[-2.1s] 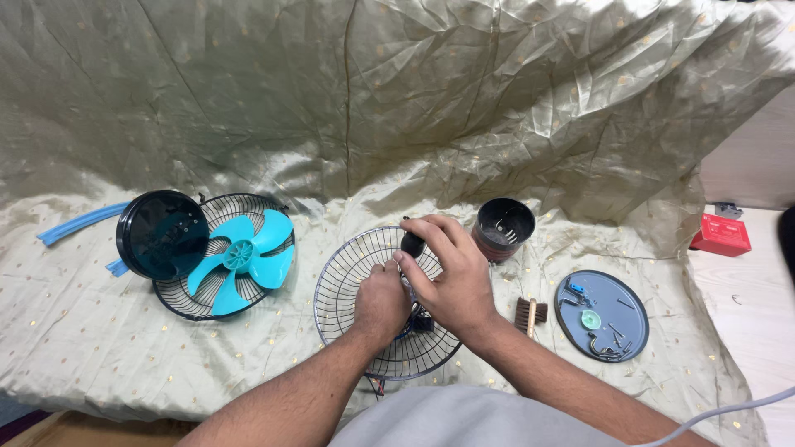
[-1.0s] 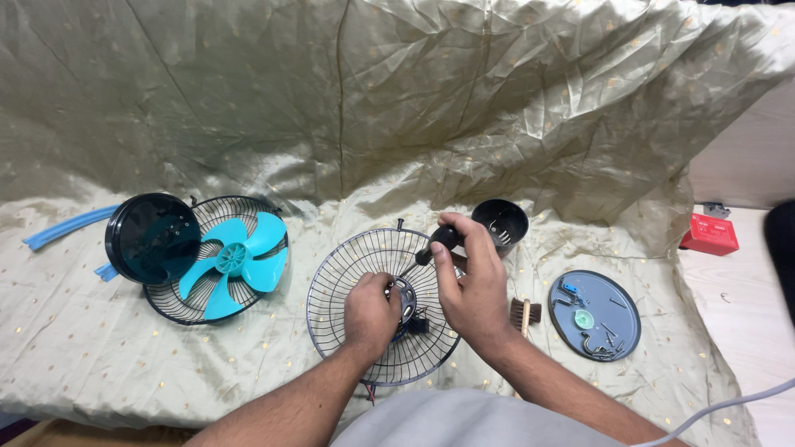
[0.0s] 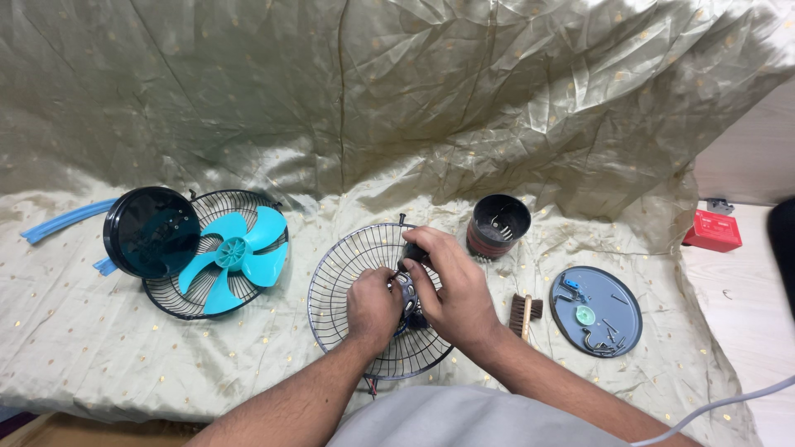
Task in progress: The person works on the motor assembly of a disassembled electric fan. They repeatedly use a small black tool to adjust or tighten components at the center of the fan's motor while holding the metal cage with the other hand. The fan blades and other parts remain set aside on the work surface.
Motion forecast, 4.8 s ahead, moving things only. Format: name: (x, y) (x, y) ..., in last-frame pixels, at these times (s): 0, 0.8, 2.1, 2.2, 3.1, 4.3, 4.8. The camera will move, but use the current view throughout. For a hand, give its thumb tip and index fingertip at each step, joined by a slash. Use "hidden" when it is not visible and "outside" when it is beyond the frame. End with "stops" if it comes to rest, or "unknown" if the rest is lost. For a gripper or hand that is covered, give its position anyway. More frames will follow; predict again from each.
black-handled screwdriver: (410, 257) (404, 262) (391, 266) (388, 271) (395, 270) (392, 282) hidden
right hand: (408, 264)/(409, 234) (403, 272)/(399, 242) (394, 281)/(376, 260) (384, 284)/(369, 264) (395, 277)/(380, 264) (397, 289)/(380, 273) (397, 296)/(376, 274)

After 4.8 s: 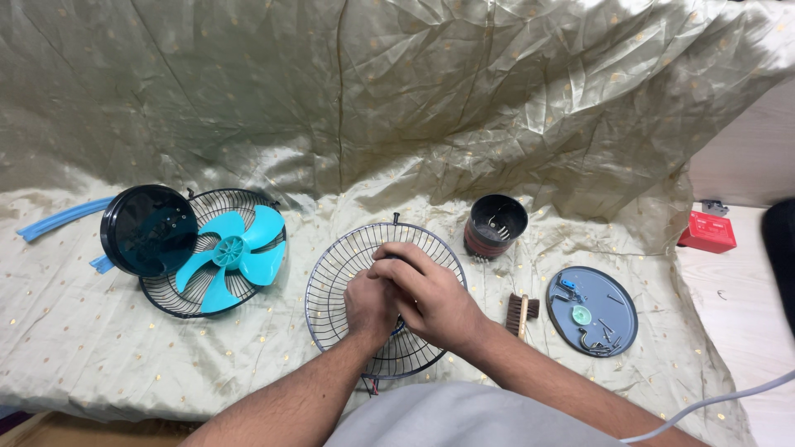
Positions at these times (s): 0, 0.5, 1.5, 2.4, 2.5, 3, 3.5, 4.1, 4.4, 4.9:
right hand: (395, 294)/(375, 272) (386, 302)/(367, 281) (394, 266)/(394, 238) (407, 262)/(396, 229) (401, 268)/(392, 242) (395, 265)/(392, 241) (403, 261)/(393, 225) (396, 259)/(395, 231) (402, 260)/(397, 232) (393, 258)/(398, 230)

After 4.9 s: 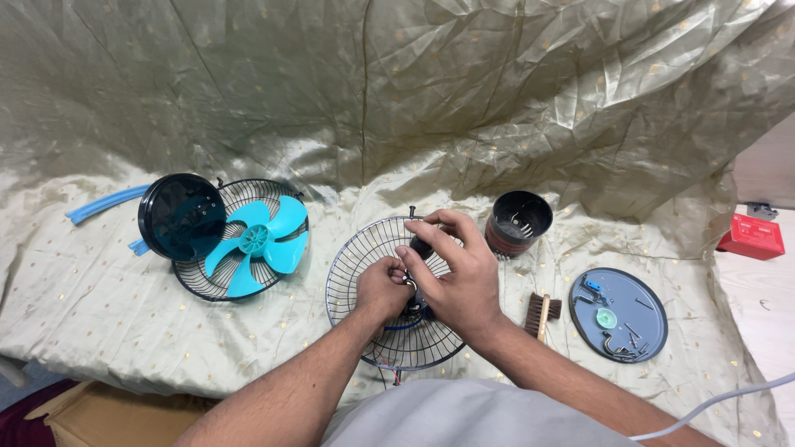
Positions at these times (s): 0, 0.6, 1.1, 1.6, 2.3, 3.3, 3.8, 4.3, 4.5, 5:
black-handled screwdriver: (419, 251) (418, 245) (419, 250) (420, 245) (416, 249) (423, 250) (423, 244) (433, 263) (422, 267) (421, 255)
right hand: (407, 253)/(412, 225) (420, 250)/(413, 217) (410, 254)/(413, 226) (420, 248)/(416, 217) (408, 251)/(406, 231) (419, 251)/(419, 226) (426, 250)/(420, 221) (427, 270)/(432, 244) (419, 278)/(415, 252) (417, 265)/(422, 231)

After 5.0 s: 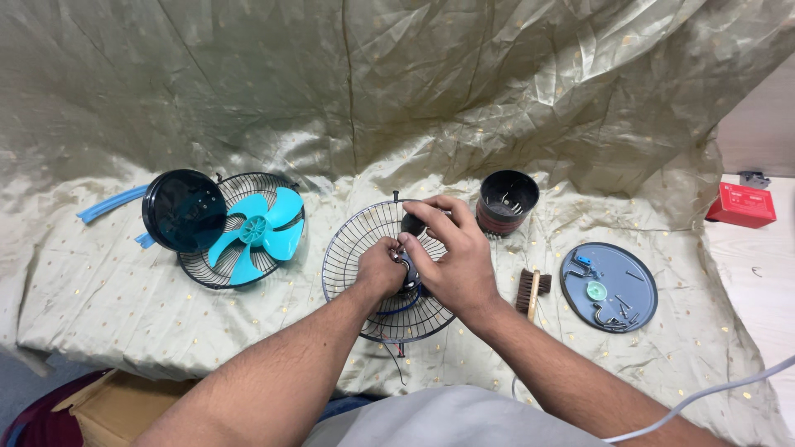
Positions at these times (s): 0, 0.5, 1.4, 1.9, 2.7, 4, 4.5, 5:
black-handled screwdriver: (410, 228) (398, 232) (392, 234) (388, 227) (394, 232) (405, 216) (412, 223) (424, 221)
left hand: (401, 264)/(400, 250) (409, 267)/(403, 246) (416, 268)/(416, 243) (421, 272)/(415, 247) (417, 266)/(402, 248) (419, 263)/(402, 251) (408, 259)/(395, 248) (405, 264)/(398, 246)
right hand: (407, 239)/(409, 205) (390, 231)/(393, 206) (395, 237)/(397, 207) (383, 232)/(390, 204) (396, 243)/(391, 204) (398, 221)/(397, 186) (413, 231)/(411, 196) (432, 222)/(430, 188)

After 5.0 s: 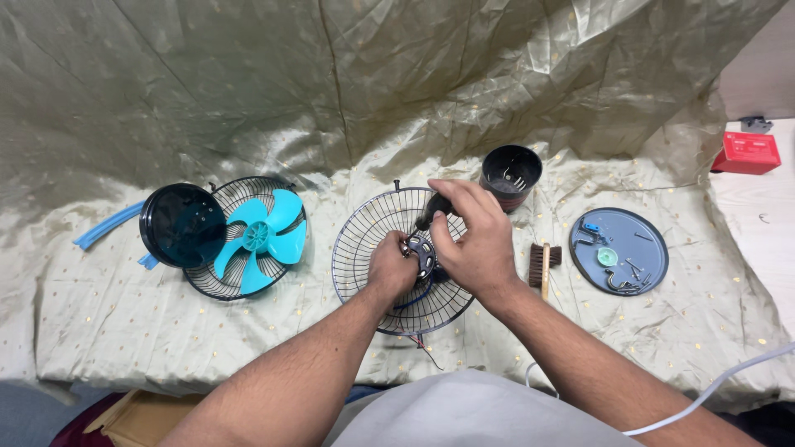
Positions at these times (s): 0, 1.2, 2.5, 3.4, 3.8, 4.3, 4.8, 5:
black-handled screwdriver: (430, 214) (392, 219) (428, 227) (427, 210) (428, 214) (425, 202) (421, 206) (422, 211)
left hand: (414, 256)/(404, 238) (425, 261)/(420, 235) (420, 257)/(415, 232) (421, 258)/(417, 237) (421, 256)/(415, 238) (426, 256)/(411, 232) stops
right hand: (438, 213)/(432, 180) (394, 210)/(395, 186) (434, 228)/(422, 203) (428, 205)/(429, 180) (423, 205)/(422, 189) (422, 193)/(420, 173) (424, 202)/(419, 168) (411, 214)/(413, 183)

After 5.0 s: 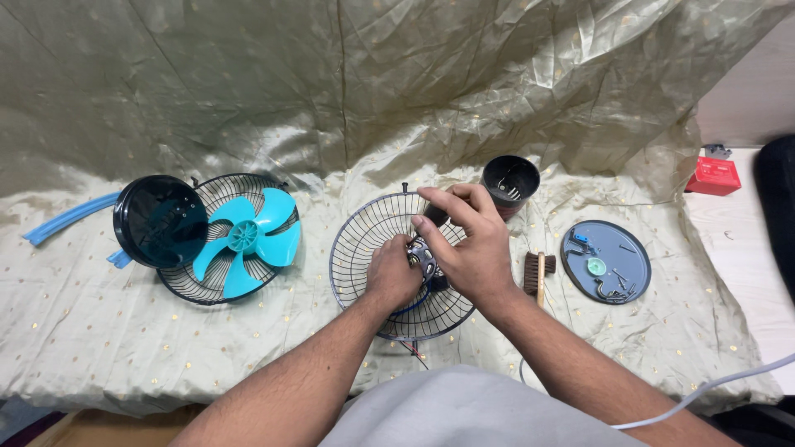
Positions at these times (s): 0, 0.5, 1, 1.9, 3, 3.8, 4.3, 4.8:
black-handled screwdriver: (430, 220) (433, 212) (416, 242) (431, 243) (440, 224) (453, 214) (423, 218) (424, 219)
wire fan cage with motor: (405, 266) (402, 265) (392, 261) (387, 257) (396, 264) (405, 262) (411, 268) (410, 268)
left hand: (421, 267)/(407, 240) (420, 268)/(405, 240) (414, 257)/(395, 237) (411, 253)/(383, 235) (419, 266)/(393, 242) (409, 265)/(396, 243) (403, 269)/(404, 249) (406, 272)/(403, 250)
right hand: (418, 222)/(423, 190) (435, 207)/(434, 169) (419, 256)/(406, 219) (435, 256)/(423, 226) (446, 224)/(437, 191) (457, 213)/(453, 177) (428, 220)/(417, 180) (427, 222)/(417, 182)

